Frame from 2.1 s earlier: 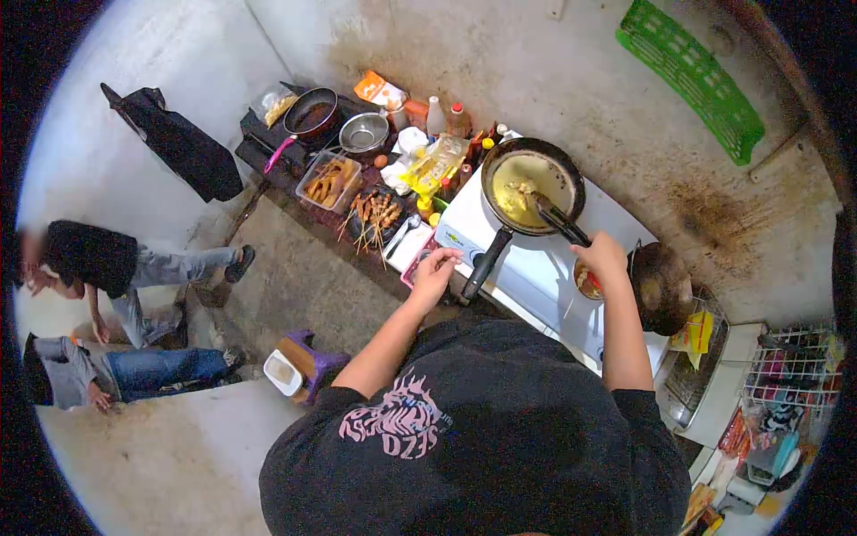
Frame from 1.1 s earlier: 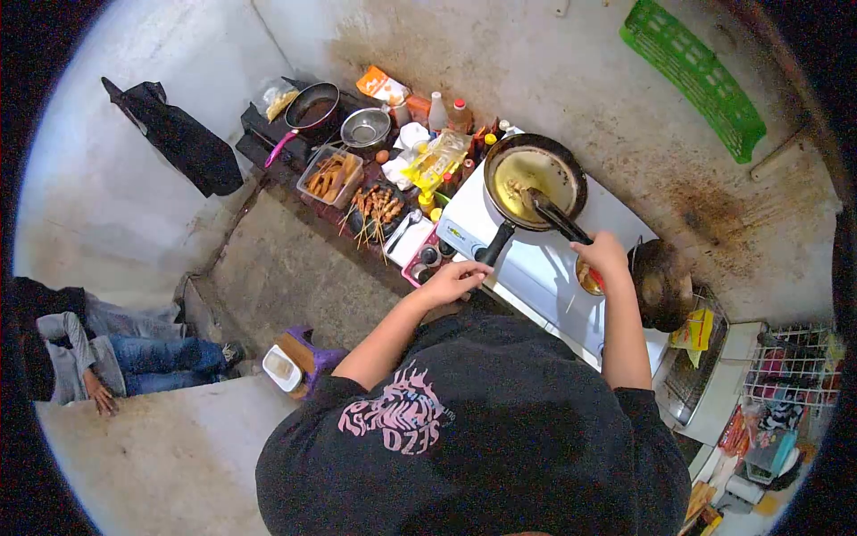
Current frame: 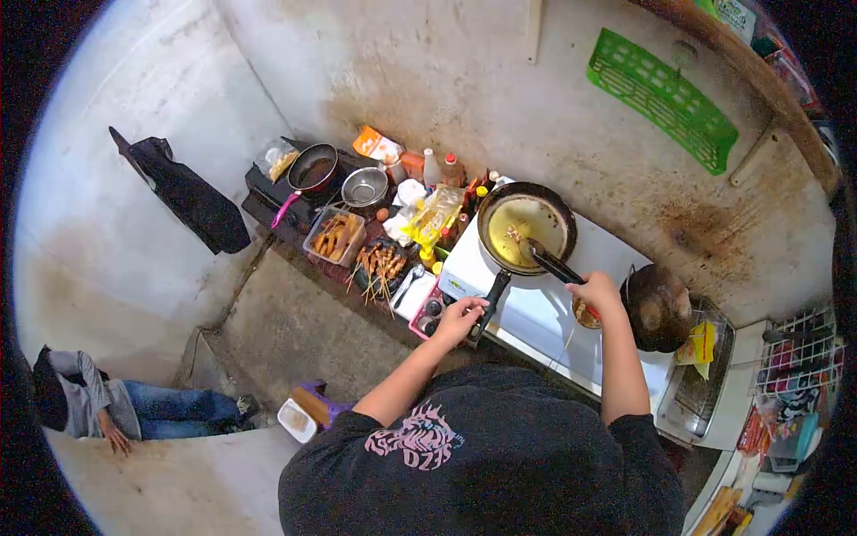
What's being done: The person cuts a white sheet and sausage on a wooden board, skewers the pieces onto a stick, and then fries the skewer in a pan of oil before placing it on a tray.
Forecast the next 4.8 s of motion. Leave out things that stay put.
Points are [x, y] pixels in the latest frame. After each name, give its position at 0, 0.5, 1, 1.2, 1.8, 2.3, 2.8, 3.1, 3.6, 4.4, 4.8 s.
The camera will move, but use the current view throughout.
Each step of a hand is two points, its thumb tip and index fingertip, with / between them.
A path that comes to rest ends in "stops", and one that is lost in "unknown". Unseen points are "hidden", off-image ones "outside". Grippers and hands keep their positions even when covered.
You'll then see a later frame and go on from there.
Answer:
black metal tongs: [553, 264] [558, 261] [573, 268] [572, 270] [584, 291] [653, 312] [705, 374] [729, 413] [706, 397] [692, 395] [692, 395]
left hand: [481, 310]/[485, 305] [465, 312]/[471, 305] [465, 307]/[471, 304] [469, 305]/[473, 300] [470, 299]/[471, 295] [459, 310]/[461, 310] [491, 303]/[495, 306] [545, 347]/[546, 351] [554, 382]/[557, 377] [473, 322]/[469, 317] [479, 318]/[476, 313]
right hand: [569, 289]/[581, 291] [572, 289]/[582, 293] [586, 303]/[589, 305] [584, 306]/[587, 305] [592, 318]/[590, 322] [660, 338]/[646, 341] [707, 396]/[694, 397] [730, 423]/[717, 428] [694, 416]/[699, 424] [655, 412]/[668, 407] [645, 390]/[655, 378]

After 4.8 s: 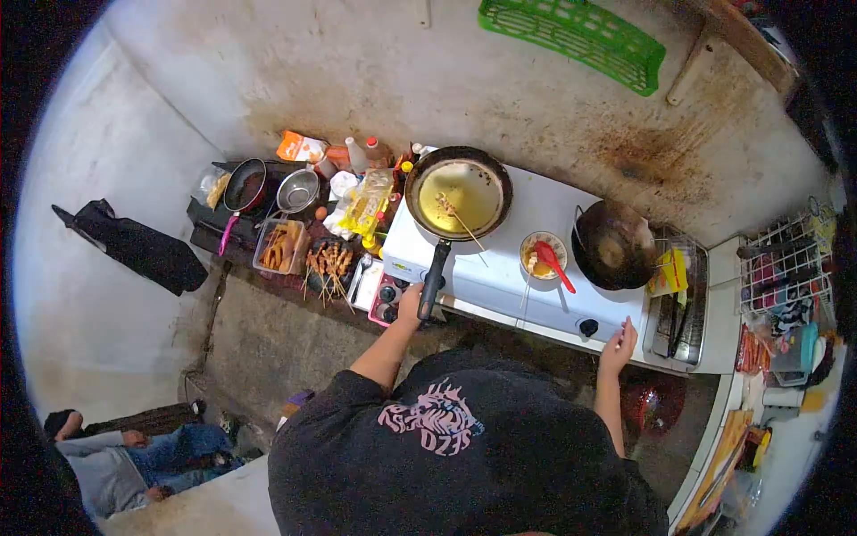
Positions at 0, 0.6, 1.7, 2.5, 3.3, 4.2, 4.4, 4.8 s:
left hand: [428, 294]/[426, 289] [434, 286]/[432, 286] [289, 341]/[293, 337] [274, 334]/[278, 332] [265, 337]/[269, 334] [246, 334]/[250, 328] [254, 331]/[258, 326] [275, 334]/[280, 330]
right hand: [619, 332]/[627, 317] [588, 334]/[591, 317] [434, 279]/[448, 276] [430, 288]/[432, 287] [423, 289]/[427, 292] [432, 283]/[440, 281] [421, 286]/[430, 281] [431, 280]/[439, 284]

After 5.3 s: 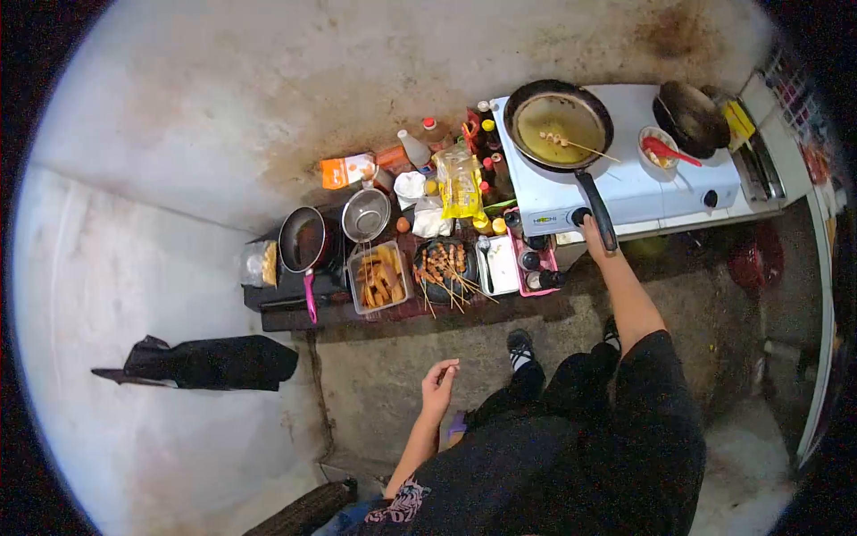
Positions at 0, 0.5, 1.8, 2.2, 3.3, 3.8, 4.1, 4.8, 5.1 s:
black metal tongs: [758, 170] [758, 170] [768, 162] [756, 151] [612, 130] [601, 122] [614, 110] [590, 106] [595, 115]
skewer of wrapped sausage pieces: [569, 143] [569, 143] [569, 143] [569, 143] [565, 143] [558, 137] [559, 130] [547, 128] [548, 137]
left hand: [453, 367]/[457, 362] [459, 362]/[464, 356] [735, 210]/[734, 206] [742, 177]/[740, 181] [543, 252]/[536, 240] [593, 238]/[586, 230] [600, 224]/[593, 216] [582, 243]/[576, 236] [566, 250]/[563, 241]
right hand: [585, 216]/[583, 218] [585, 218]/[582, 221] [769, 181]/[777, 181] [757, 163]/[767, 164] [647, 131]/[649, 125] [633, 126]/[632, 116] [648, 116]/[646, 104] [623, 108]/[618, 95] [627, 116]/[623, 105]

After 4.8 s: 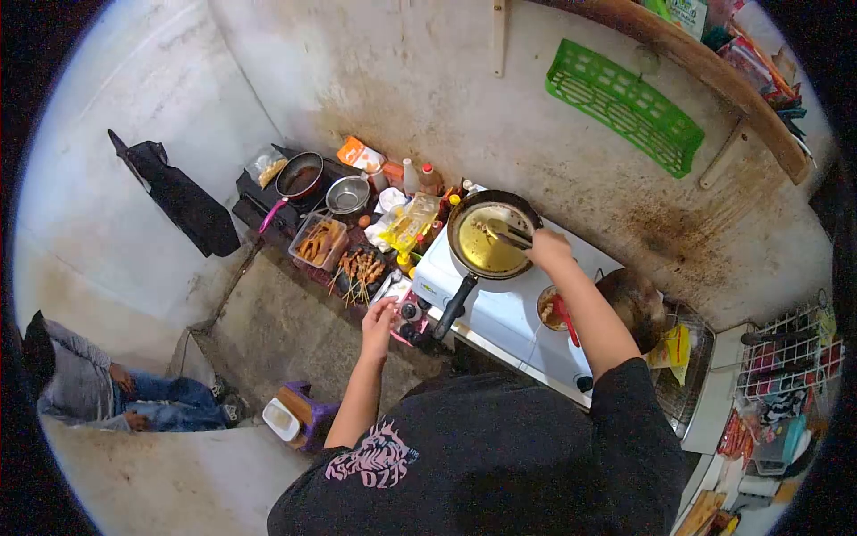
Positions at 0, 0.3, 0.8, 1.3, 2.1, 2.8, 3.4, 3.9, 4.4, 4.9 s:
black metal tongs: [514, 236] [513, 245] [541, 264] [674, 399] [688, 415] [684, 412] stops
light green strainer scoop: [684, 363] [684, 363] [684, 363] [684, 363] [684, 363] [682, 386] [686, 384] [669, 382] stops
left hand: [392, 305]/[396, 300] [388, 304]/[393, 298] [460, 253]/[462, 242] [547, 328]/[549, 323] [603, 431]/[602, 430] [635, 419]/[634, 418] [626, 414]/[627, 414] [623, 430]/[621, 431] [659, 431]/[660, 432] [692, 465]/[685, 471]
right hand: [531, 253]/[541, 242] [529, 261]/[539, 252] [550, 288]/[556, 285] [680, 403]/[671, 407] [688, 434]/[698, 429] [689, 435]/[688, 434] [694, 419]/[699, 421] [684, 415]/[686, 423] [686, 446]/[689, 439] outside

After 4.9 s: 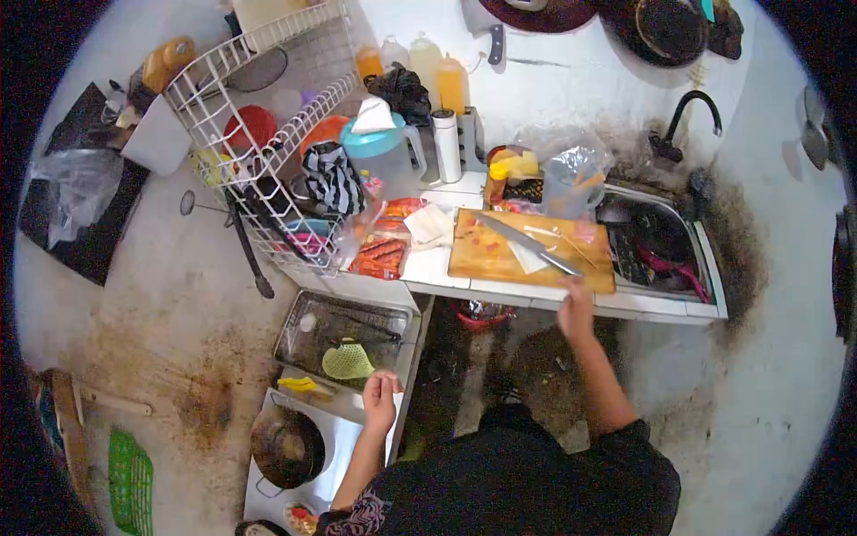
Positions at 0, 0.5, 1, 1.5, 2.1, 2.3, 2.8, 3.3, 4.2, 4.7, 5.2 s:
narrow white pastry strip: [540, 230] [540, 230] [540, 230] [540, 226] [522, 216] [527, 218] [514, 228] [504, 225] [500, 225] stops
small sausage piece: [465, 232] [465, 232] [465, 232] [465, 232] [472, 240] [474, 242] [486, 237] [496, 224] stops
left hand: [388, 377]/[396, 388] [511, 231]/[513, 224] [535, 229]/[534, 228] [545, 210]/[542, 206] [489, 236]/[484, 227] [479, 235]/[473, 230] [491, 230]/[487, 225] [495, 220]/[493, 215] [494, 217]/[491, 213] [496, 219]/[492, 216] [495, 216]/[491, 206]
right hand: [570, 296]/[560, 285] [573, 231]/[574, 223] [573, 239]/[574, 229] [553, 222]/[546, 229] [526, 211]/[523, 212] [530, 212]/[531, 207] [515, 219]/[515, 205] [506, 216]/[503, 201] [503, 219]/[499, 205] [503, 220]/[497, 211] [501, 213]/[496, 208]

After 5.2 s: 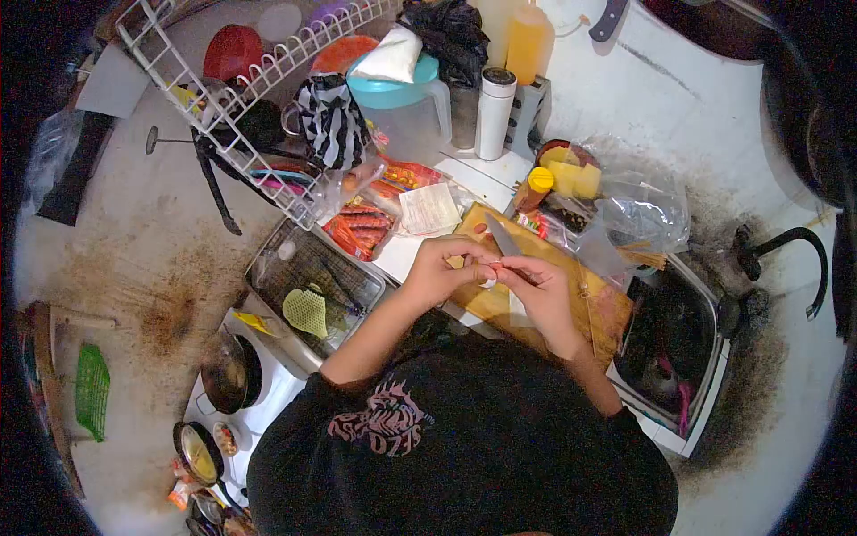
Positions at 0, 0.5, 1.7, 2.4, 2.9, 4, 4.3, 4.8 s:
narrow white pastry strip: [490, 279] [485, 285] [485, 280] [475, 276] [480, 282] [470, 300] [476, 300] [480, 298]
small sausage piece: [494, 267] [492, 263] [482, 272] [469, 274] [473, 281] [468, 301] [473, 300] [477, 300]
left hand: [488, 274]/[491, 257] [491, 277]/[492, 270] [482, 285]/[481, 279] [475, 287]/[475, 272] [477, 292]/[473, 284] [468, 310]/[468, 299] [472, 309]/[470, 301] [477, 306]/[480, 294]
right hand: [499, 274]/[497, 262] [499, 270]/[498, 256] [491, 280]/[492, 267] [487, 285]/[479, 265] [485, 291]/[480, 276] [481, 306]/[476, 288] [482, 308]/[478, 292] [498, 315]/[486, 300]

